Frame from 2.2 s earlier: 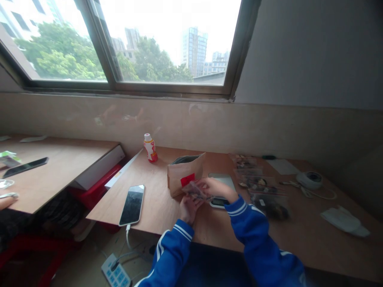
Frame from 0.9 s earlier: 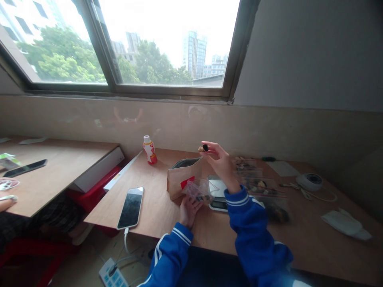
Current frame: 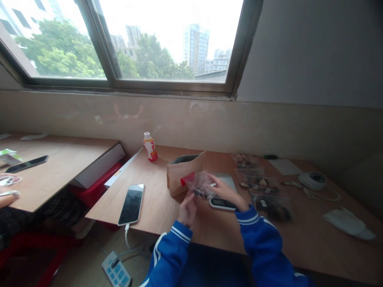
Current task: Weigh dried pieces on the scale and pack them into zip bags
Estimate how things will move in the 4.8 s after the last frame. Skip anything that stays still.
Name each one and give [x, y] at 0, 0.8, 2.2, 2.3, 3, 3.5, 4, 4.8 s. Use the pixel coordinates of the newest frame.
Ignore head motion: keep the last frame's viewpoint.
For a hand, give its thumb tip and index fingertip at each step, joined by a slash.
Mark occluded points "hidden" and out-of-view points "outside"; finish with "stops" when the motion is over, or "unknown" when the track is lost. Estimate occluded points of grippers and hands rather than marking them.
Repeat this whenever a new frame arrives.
clear zip bag: [199, 184] [207, 185] [208, 187] [207, 188] [203, 197] [203, 198] [209, 188] [218, 188]
tan dried slices: hidden hidden [224, 187] [231, 183] hidden hidden hidden hidden
left hand: [194, 193]/[195, 187] [202, 190]/[201, 184] [198, 196]/[195, 195] [198, 197]/[195, 196] [197, 199]/[195, 199] [197, 199]/[195, 198] [200, 197]/[196, 196] [205, 194]/[202, 194]
right hand: [204, 185]/[201, 175] [211, 190]/[207, 181] [230, 185]/[226, 182] [235, 181]/[231, 177] [186, 163]/[181, 161] [186, 163]/[179, 151] [230, 182]/[229, 184] [209, 198]/[207, 193]

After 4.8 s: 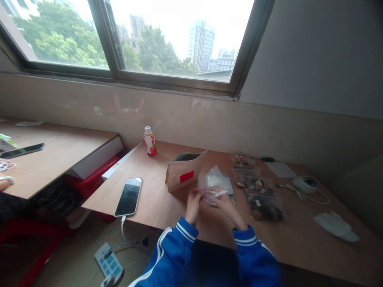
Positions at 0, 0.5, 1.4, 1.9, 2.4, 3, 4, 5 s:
brown paper pouch with red label: [184, 171] [184, 171] [184, 171] [184, 171] [192, 161] stops
clear zip bag: [215, 185] [209, 187] [214, 198] [181, 208] [180, 201] [179, 196] [170, 192] [171, 195]
clear zip bag: [266, 208] [266, 208] [266, 208] [266, 208] [266, 208] [266, 208] [264, 205] [201, 190]
left hand: [202, 190]/[199, 190] [199, 194]/[194, 195] [198, 203]/[202, 194] [177, 191]/[175, 196] [174, 185]/[174, 188] [181, 203]/[184, 192] [186, 193]/[188, 187] [205, 189]/[209, 196]
right hand: [206, 195]/[204, 190] [231, 156]/[233, 150] [224, 193]/[218, 196] [198, 174]/[203, 160] [194, 148]/[196, 148] [213, 155]/[218, 144] [273, 202]/[272, 206] [207, 188]/[208, 191]

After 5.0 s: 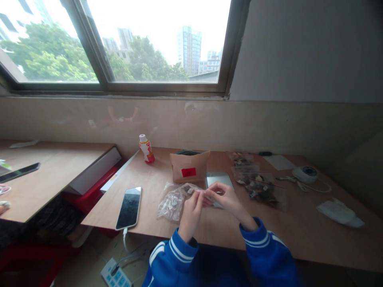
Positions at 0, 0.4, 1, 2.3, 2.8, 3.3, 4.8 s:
clear zip bag: [198, 194] [205, 193] [201, 186] [197, 193] [195, 194] [194, 189] [188, 180]
left hand: [204, 193]/[209, 198] [213, 203]/[215, 214] [199, 192]/[191, 180] [193, 195]/[189, 185] [192, 195]/[189, 187] [186, 191]/[186, 183] unknown
right hand: [206, 191]/[208, 194] [212, 174]/[214, 177] [214, 174]/[215, 168] [197, 193]/[194, 184] [194, 193]/[191, 184] [199, 183]/[195, 173] [187, 180]/[184, 176]

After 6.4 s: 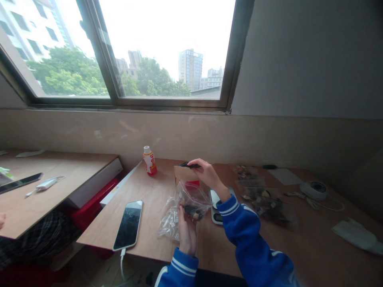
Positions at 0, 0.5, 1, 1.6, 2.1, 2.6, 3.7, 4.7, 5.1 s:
clear zip bag: [193, 202] [194, 200] [195, 197] [197, 201] [195, 198] [194, 197] [191, 200] [191, 195] [180, 203]
dark dried pieces: hidden hidden hidden hidden hidden hidden [192, 210] [198, 198] [193, 157]
left hand: [181, 205]/[184, 197] [186, 205]/[185, 195] [201, 209]/[186, 191] [204, 210]/[194, 194] [201, 208]/[194, 194] [196, 210]/[191, 196] [191, 212]/[183, 195] [191, 208]/[188, 199] [178, 212]/[176, 203]
right hand: [193, 168]/[188, 166] [203, 172]/[197, 165] [201, 200]/[196, 196] [202, 211]/[196, 199] [197, 198]/[199, 195] [194, 196]/[192, 192] [201, 180]/[194, 180] [201, 198]/[199, 192] [195, 160]/[195, 156]

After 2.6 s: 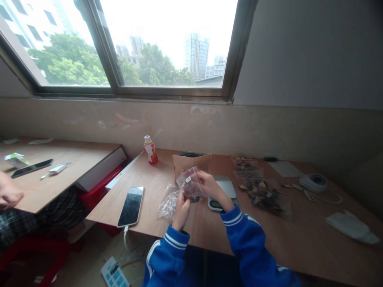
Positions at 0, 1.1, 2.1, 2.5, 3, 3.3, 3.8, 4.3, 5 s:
clear zip bag: [191, 184] [185, 186] [186, 183] [176, 188] [177, 191] [177, 192] [179, 191] [180, 193] [186, 192]
dark dried pieces: hidden [189, 196] [194, 185] [191, 146] hidden hidden hidden hidden hidden
left hand: [192, 196]/[188, 183] [187, 197]/[181, 182] [187, 194]/[185, 186] [176, 197]/[174, 189] [176, 199]/[176, 190] [177, 200]/[177, 191] [178, 200]/[177, 191] [179, 200]/[178, 192] [180, 203]/[181, 192]
right hand: [190, 183]/[189, 179] [197, 168]/[191, 168] [197, 184]/[196, 180] [192, 149]/[193, 145] [190, 155]/[186, 153] [191, 155]/[185, 154] [193, 156]/[186, 155] [194, 151]/[187, 152] [197, 176]/[198, 176]

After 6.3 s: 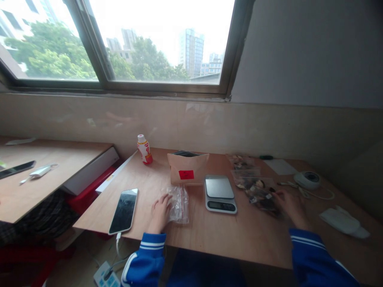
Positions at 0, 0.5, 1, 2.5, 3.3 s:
clear zip bag: [178, 203] [180, 205] [171, 207] stops
clear zip bag of dried pieces: [269, 201] [271, 204] [201, 194] hidden [184, 199]
left hand: [168, 203]/[171, 195] [171, 204]/[178, 198] [207, 203]/[213, 204] unknown
right hand: [272, 193]/[275, 195] [276, 192]/[271, 192] [214, 194]/[212, 195] [209, 178]/[207, 174] [184, 194]/[182, 188]

